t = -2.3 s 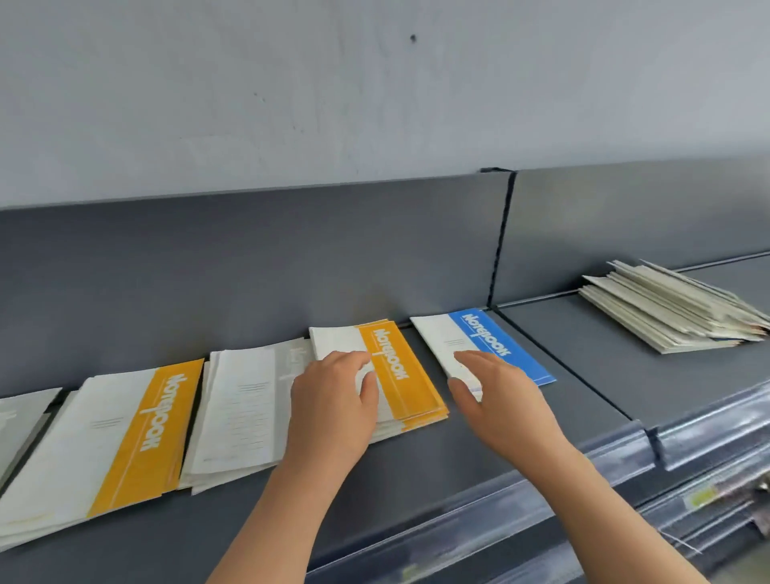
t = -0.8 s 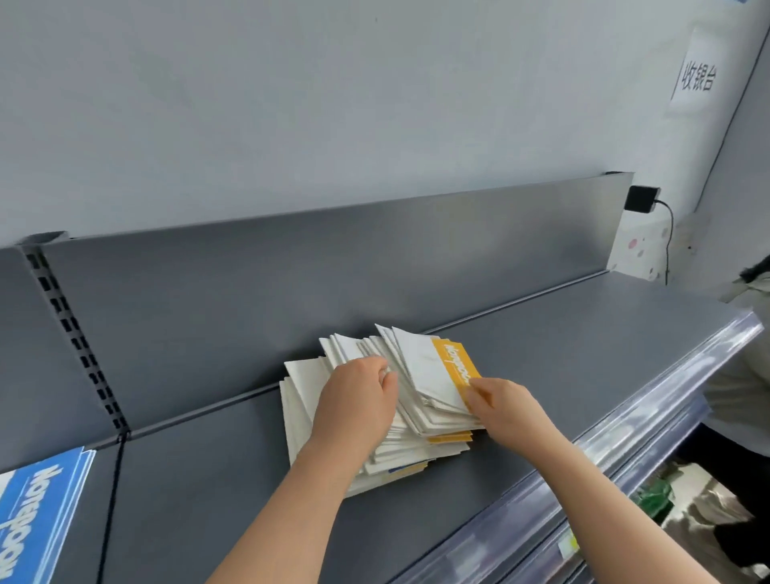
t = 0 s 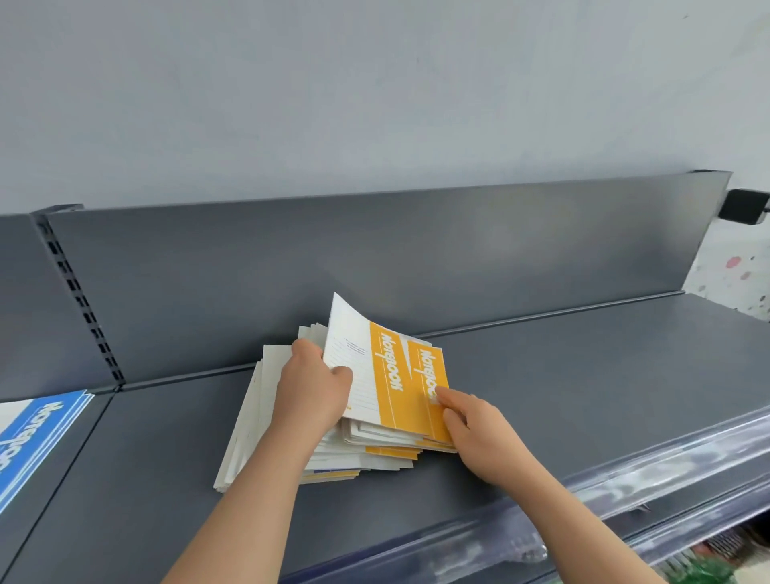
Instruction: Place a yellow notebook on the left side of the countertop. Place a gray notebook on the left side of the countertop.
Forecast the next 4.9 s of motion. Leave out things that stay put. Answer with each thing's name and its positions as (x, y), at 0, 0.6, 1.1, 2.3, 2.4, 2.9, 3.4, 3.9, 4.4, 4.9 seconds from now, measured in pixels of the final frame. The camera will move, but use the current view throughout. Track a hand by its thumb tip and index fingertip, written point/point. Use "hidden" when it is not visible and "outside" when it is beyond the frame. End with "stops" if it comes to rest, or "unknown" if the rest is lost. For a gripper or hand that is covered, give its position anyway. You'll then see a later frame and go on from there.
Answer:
yellow and white notebooks: (387, 376) (390, 391) (377, 379) (328, 368) (304, 360) (24, 429) outside outside outside outside
left hand: (335, 365)/(325, 359) (336, 381)/(336, 374) (309, 374)/(309, 373) (257, 388)/(284, 359) (233, 388)/(257, 354) outside outside outside outside outside
right hand: (451, 401)/(431, 392) (445, 403)/(436, 414) (436, 398)/(432, 413) (380, 383)/(373, 357) (356, 376)/(361, 347) (99, 429)/(112, 395) outside outside outside (115, 434)/(151, 404)

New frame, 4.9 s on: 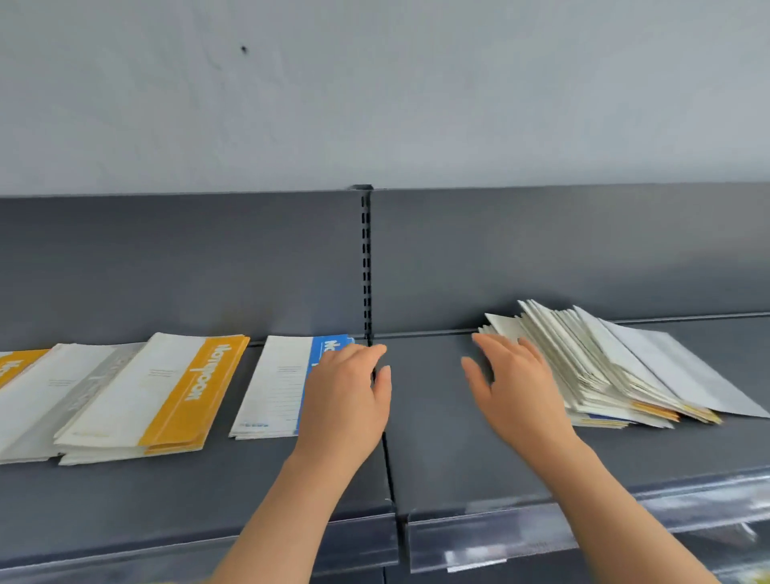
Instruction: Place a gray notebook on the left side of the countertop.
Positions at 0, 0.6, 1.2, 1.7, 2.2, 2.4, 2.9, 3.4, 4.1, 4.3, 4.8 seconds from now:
gray and white notebooks: (680, 367) (682, 359) (654, 349) (644, 347) (494, 323) (404, 338) (206, 385) (74, 372) (44, 391) stops
left hand: (383, 363)/(384, 344) (611, 341)/(602, 355) (635, 353)/(617, 363) (602, 354)/(597, 344) (448, 367)/(441, 342) (350, 383)/(342, 357) (128, 424)/(128, 401) outside outside outside (22, 374)/(47, 359)
right hand: (469, 360)/(476, 343) (712, 393)/(710, 411) (691, 389)/(648, 376) (675, 375)/(664, 364) (542, 351)/(537, 330) (452, 364)/(447, 345) (263, 401)/(254, 377) (129, 383)/(129, 356) (80, 398)/(104, 383) (71, 402)/(106, 368) (141, 383)/(165, 362)

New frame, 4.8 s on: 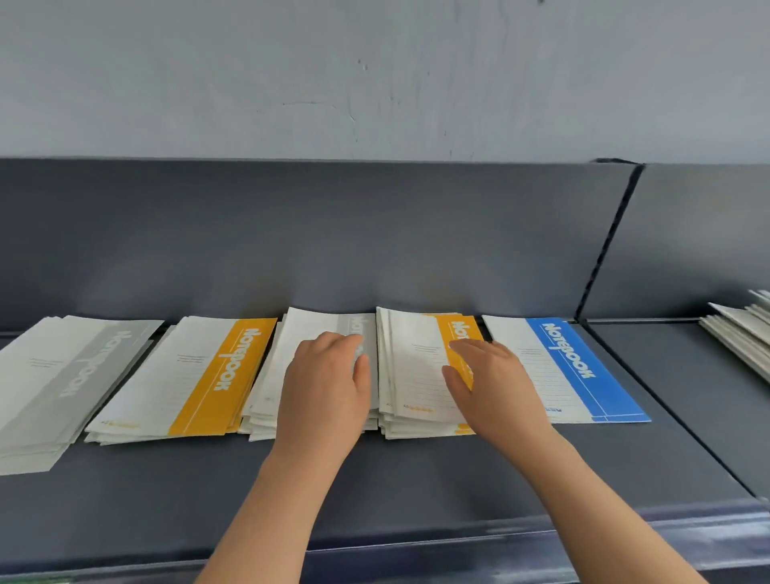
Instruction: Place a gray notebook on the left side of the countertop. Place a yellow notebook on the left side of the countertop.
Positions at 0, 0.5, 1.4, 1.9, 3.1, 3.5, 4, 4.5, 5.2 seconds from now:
yellow and white notebooks: outside outside outside outside (734, 328) (624, 348) (473, 362) (412, 364) (394, 338)
left hand: (360, 348)/(360, 333) (578, 348)/(562, 331) outside outside outside (724, 363)/(719, 341) (511, 390)/(528, 357) (410, 374)/(407, 346) (553, 357)/(539, 346)
right hand: (448, 362)/(450, 340) (655, 369)/(645, 361) outside outside outside outside (593, 373)/(580, 354) (491, 371)/(501, 372) (625, 360)/(615, 348)

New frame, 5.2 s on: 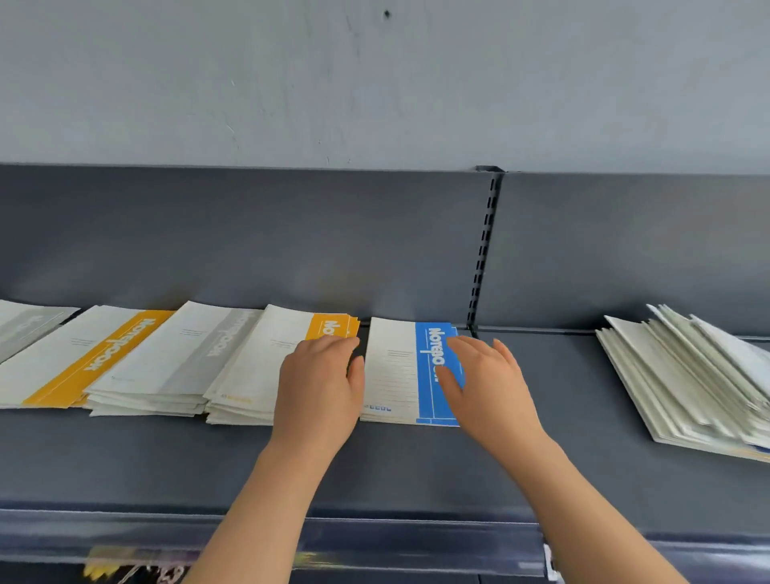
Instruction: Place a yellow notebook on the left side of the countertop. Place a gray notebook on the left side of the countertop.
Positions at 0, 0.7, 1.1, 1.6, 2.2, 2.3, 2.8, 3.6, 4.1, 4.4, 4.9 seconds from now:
gray and white notebooks: (736, 349) (736, 349) (692, 376) (682, 368) (689, 382) (683, 379) (567, 347) (262, 380) (141, 360) (60, 350) outside
left hand: (357, 355)/(357, 344) (715, 366)/(715, 385) (760, 369)/(715, 381) (722, 363)/(710, 365) (719, 374)/(700, 363) (718, 375)/(693, 351) (578, 355)/(574, 343) (186, 406)/(205, 375) (45, 381)/(59, 360) outside outside
right hand: (444, 364)/(449, 352) outside outside outside outside outside (678, 368)/(674, 360) (290, 384)/(296, 357) (169, 356)/(175, 349) (76, 347)/(85, 340) outside

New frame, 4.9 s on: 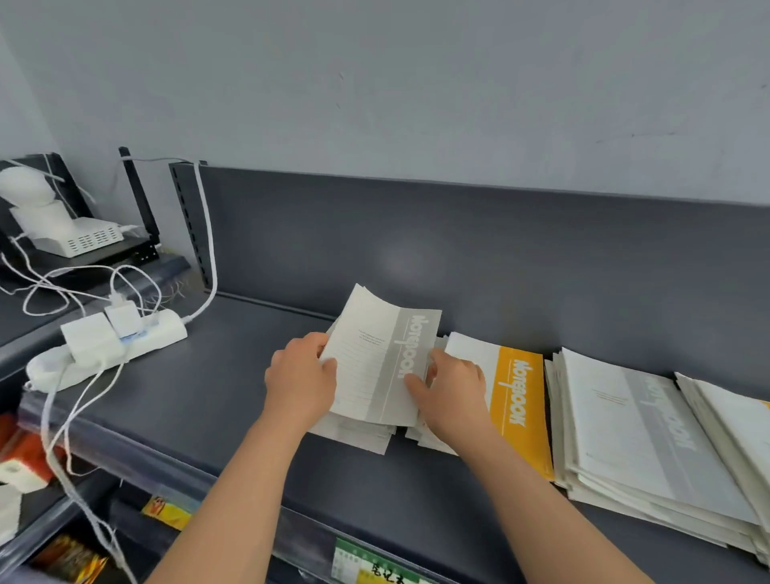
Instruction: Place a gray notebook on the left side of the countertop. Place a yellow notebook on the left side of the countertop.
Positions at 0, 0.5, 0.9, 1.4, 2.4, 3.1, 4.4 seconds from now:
gray and white notebooks: (379, 358) (371, 366) (357, 357) stops
left hand: (326, 356)/(337, 346) (316, 359)/(322, 347) (410, 358)/(410, 356) (748, 460)/(733, 425) outside outside outside
right hand: (413, 368)/(423, 374) (398, 375)/(409, 385) (494, 379)/(502, 360) outside unknown

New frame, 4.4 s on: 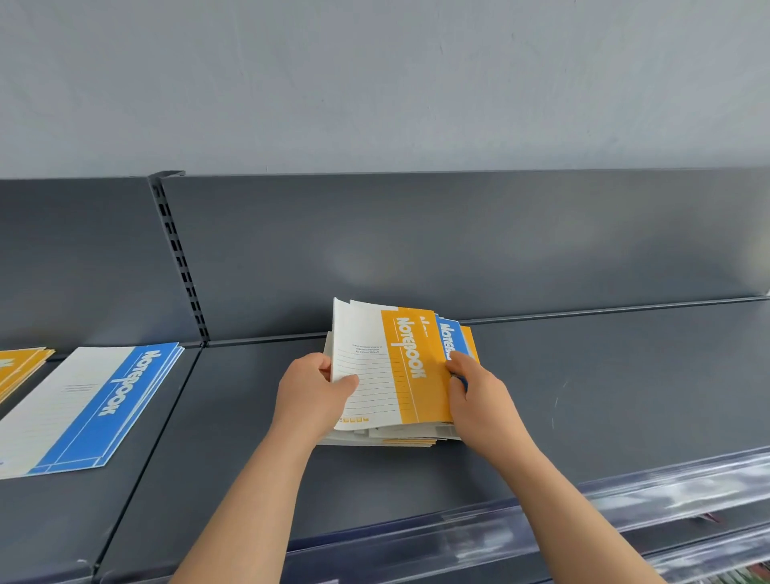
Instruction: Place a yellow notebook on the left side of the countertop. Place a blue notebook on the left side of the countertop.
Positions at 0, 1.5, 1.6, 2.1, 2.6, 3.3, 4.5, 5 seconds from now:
yellow and white notebooks: (390, 366) (296, 335) (255, 342) outside outside outside hidden hidden
blue and white notebooks: (452, 338) (452, 338) (452, 338) (452, 338) (452, 338) (452, 338) (414, 357) (400, 365)
left hand: (350, 374)/(347, 374) (246, 363)/(254, 345) (206, 367)/(213, 352) outside outside outside (343, 370)/(352, 372) (334, 382)/(344, 376)
right hand: (449, 368)/(444, 352) (349, 349)/(362, 329) (314, 350)/(323, 329) (79, 396)/(94, 376) outside outside (462, 384)/(460, 392) (465, 382)/(450, 390)

